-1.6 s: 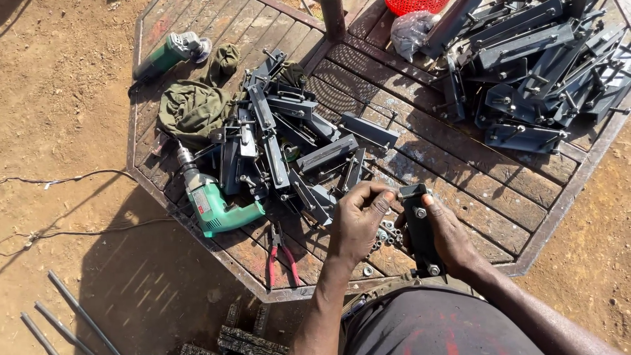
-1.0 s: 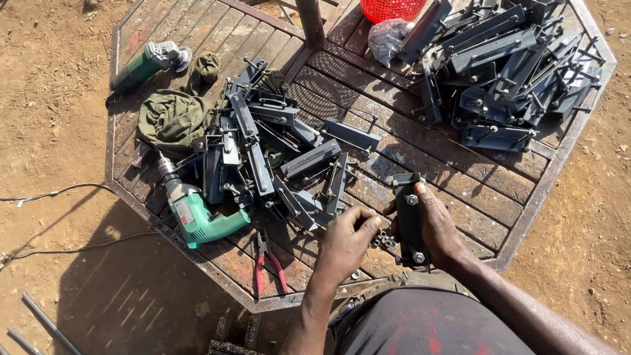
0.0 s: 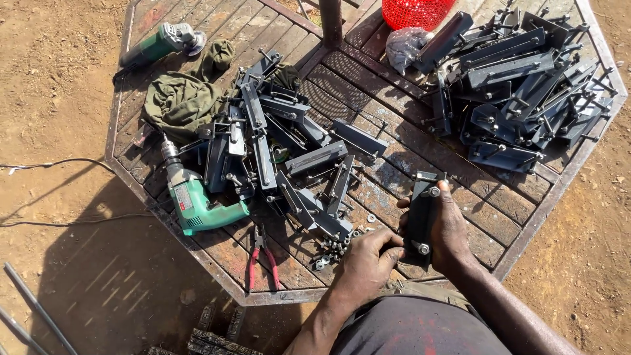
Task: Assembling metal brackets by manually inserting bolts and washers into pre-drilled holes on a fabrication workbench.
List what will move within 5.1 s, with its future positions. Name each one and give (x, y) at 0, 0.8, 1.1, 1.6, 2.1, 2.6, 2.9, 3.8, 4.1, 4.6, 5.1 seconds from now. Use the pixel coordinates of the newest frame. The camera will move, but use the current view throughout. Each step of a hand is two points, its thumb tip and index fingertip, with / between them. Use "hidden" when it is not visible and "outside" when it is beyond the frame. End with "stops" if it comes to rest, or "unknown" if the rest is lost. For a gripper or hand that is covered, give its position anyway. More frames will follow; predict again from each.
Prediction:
dark grey angle bracket with bolts: (422, 219) (424, 216) (425, 216) (425, 214) (423, 217) (421, 204) (443, 114) (412, 92) stops
dark grey angle bracket with bolts: (360, 139) (360, 139) (360, 139) (360, 139) (360, 139) (360, 139) (360, 139) (375, 146) (417, 175) (432, 239) (428, 239)
left hand: (402, 252)/(401, 248) (386, 254)/(403, 253) (402, 251)/(403, 241) (400, 249)/(401, 238) (387, 236)/(401, 230) (368, 198)/(372, 196) (335, 184)/(338, 180) (333, 188)/(337, 185) (345, 211)/(349, 207) (386, 228)/(385, 228) (385, 225)/(391, 222)
right hand: (445, 181)/(400, 203) (450, 176)/(404, 199) (450, 176)/(405, 199) (444, 182)/(413, 190) (449, 175)/(406, 194) (419, 165)/(414, 176) (438, 102)/(455, 87) (388, 149)/(381, 116) (418, 178)/(425, 166) (431, 222)/(427, 229) (430, 200)/(414, 224)

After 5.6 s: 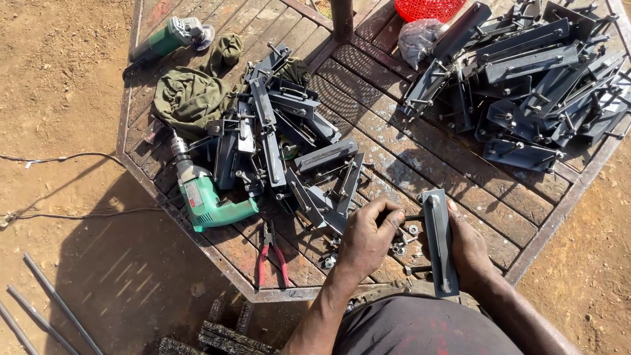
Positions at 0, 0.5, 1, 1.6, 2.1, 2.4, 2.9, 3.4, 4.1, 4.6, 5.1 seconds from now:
dark grey angle bracket with bolts: (440, 244) (433, 241) (433, 242) (434, 241) (437, 243) (435, 242) (445, 225) (449, 223) (436, 223) (435, 234) (427, 240)
left hand: (398, 210)/(403, 214) (396, 211)/(393, 208) (393, 210)/(391, 222) (398, 209)/(397, 215) (402, 218)/(407, 214) (402, 221)/(410, 223) (404, 226)/(396, 239) (421, 251)/(428, 244) (411, 246)/(423, 231) (419, 221)/(432, 214) (405, 204)/(413, 192)
right hand: (450, 200)/(435, 230) (448, 195)/(434, 232) (447, 197)/(433, 233) (451, 197)/(434, 230) (453, 199)/(437, 233) (455, 197)/(438, 233) (468, 184)/(448, 217) (475, 189)/(442, 203) (469, 190)/(424, 208) (456, 196)/(427, 210) (437, 200)/(411, 223)

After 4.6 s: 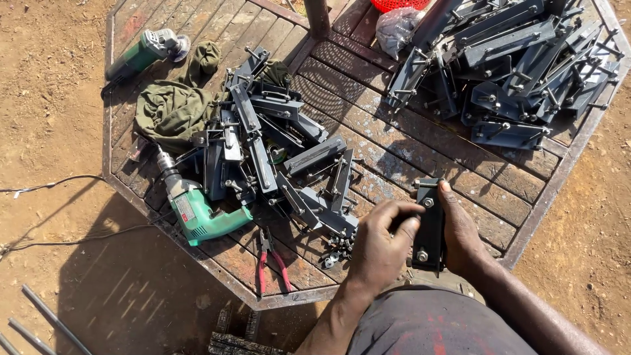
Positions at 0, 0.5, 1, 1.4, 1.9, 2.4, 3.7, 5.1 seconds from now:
dark grey angle bracket with bolts: (429, 225) (421, 233) (421, 232) (422, 227) (433, 204) (437, 203) (433, 204) (436, 71)
dark grey angle bracket with bolts: (341, 180) (341, 180) (341, 180) (341, 180) (341, 180) (341, 180) (341, 180) (361, 168)
left hand: (411, 215)/(423, 206) (396, 199)/(402, 186) (381, 203)/(411, 186) (383, 217)/(411, 209) (407, 242)/(408, 222) (397, 250)/(423, 246) (394, 244)/(413, 224) (353, 173)/(350, 156)
right hand: (446, 186)/(420, 201) (427, 191)/(405, 217) (429, 190)/(405, 218) (431, 188)/(408, 214) (457, 161)/(417, 184) (466, 155)/(422, 177) (457, 159)/(421, 181) (382, 162)/(375, 169)

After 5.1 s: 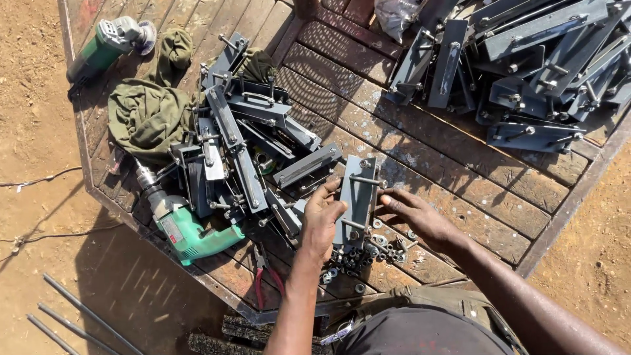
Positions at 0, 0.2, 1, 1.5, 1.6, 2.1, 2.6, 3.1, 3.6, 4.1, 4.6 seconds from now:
dark grey angle bracket with bolts: (356, 202) (385, 225) (399, 319) (395, 317) (391, 316) (392, 309) (392, 311) (395, 312) (394, 305) stops
left hand: (347, 206)/(345, 181) (375, 227)/(377, 210) (362, 255)/(367, 264) (361, 282)/(367, 272) (348, 273)/(356, 259) (357, 272)/(362, 259) (360, 281)/(366, 278) (366, 269)/(369, 266) (365, 274)/(365, 268) (370, 273)/(359, 255) (363, 271)/(363, 268)
right hand: (380, 195)/(373, 193) (427, 177)/(370, 181) (402, 246)/(368, 277) (395, 249)/(365, 267) (394, 247)/(370, 272) (391, 243)/(368, 260) (390, 245)/(372, 260) (392, 246)/(377, 260) (388, 241)/(371, 249) (388, 241)/(371, 251) (387, 243)/(373, 257)

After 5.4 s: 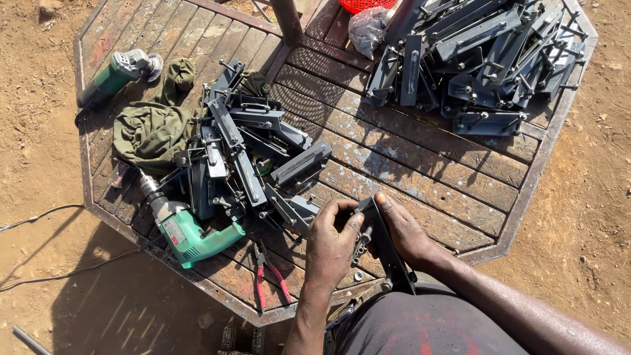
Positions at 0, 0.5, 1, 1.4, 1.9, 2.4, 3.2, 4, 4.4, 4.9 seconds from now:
dark grey angle bracket with bolts: (386, 246) (407, 221) (414, 219) (417, 216) (421, 213) (418, 214) (423, 209) (431, 211) (433, 211) (434, 205)
left hand: (357, 217)/(358, 209) (388, 242)/(386, 248) (402, 258)/(407, 246) (403, 254)/(411, 239) (417, 237)/(414, 236) (419, 237)/(410, 240) (418, 244)/(418, 238) (429, 239)/(422, 238) (423, 239)/(421, 241) (426, 233)/(423, 233)
right hand: (376, 196)/(364, 212) (417, 166)/(391, 205) (428, 166)/(399, 199) (434, 162)/(404, 187) (433, 168)/(395, 191) (419, 180)/(403, 187) (421, 178)/(403, 182) (429, 177)/(410, 180) (431, 178)/(414, 181) (432, 174)/(419, 187)

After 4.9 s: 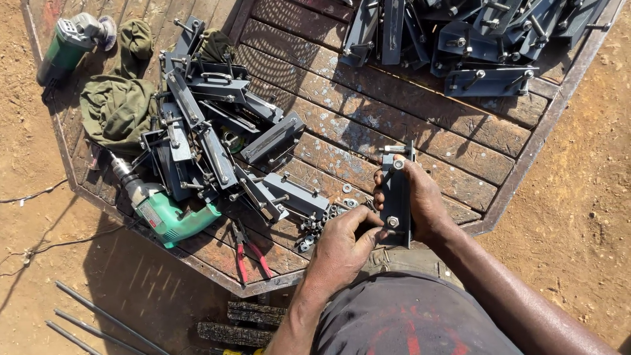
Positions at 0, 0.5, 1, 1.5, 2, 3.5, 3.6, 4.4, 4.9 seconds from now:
dark grey angle bracket with bolts: (396, 196) (383, 188) (372, 201) (365, 215) (365, 226) stops
left hand: (383, 229)/(380, 229) (367, 228)/(367, 217) (331, 188)/(331, 182) (321, 202)/(331, 195) (331, 207)/(331, 199) (334, 210)/(343, 200) (334, 213)/(343, 202) (335, 203)/(335, 193) (336, 210)/(342, 199)
right hand: (396, 161)/(381, 176) (378, 148)/(361, 156) (377, 149)/(351, 172) (351, 177)/(351, 184) (352, 184)/(359, 197) stops

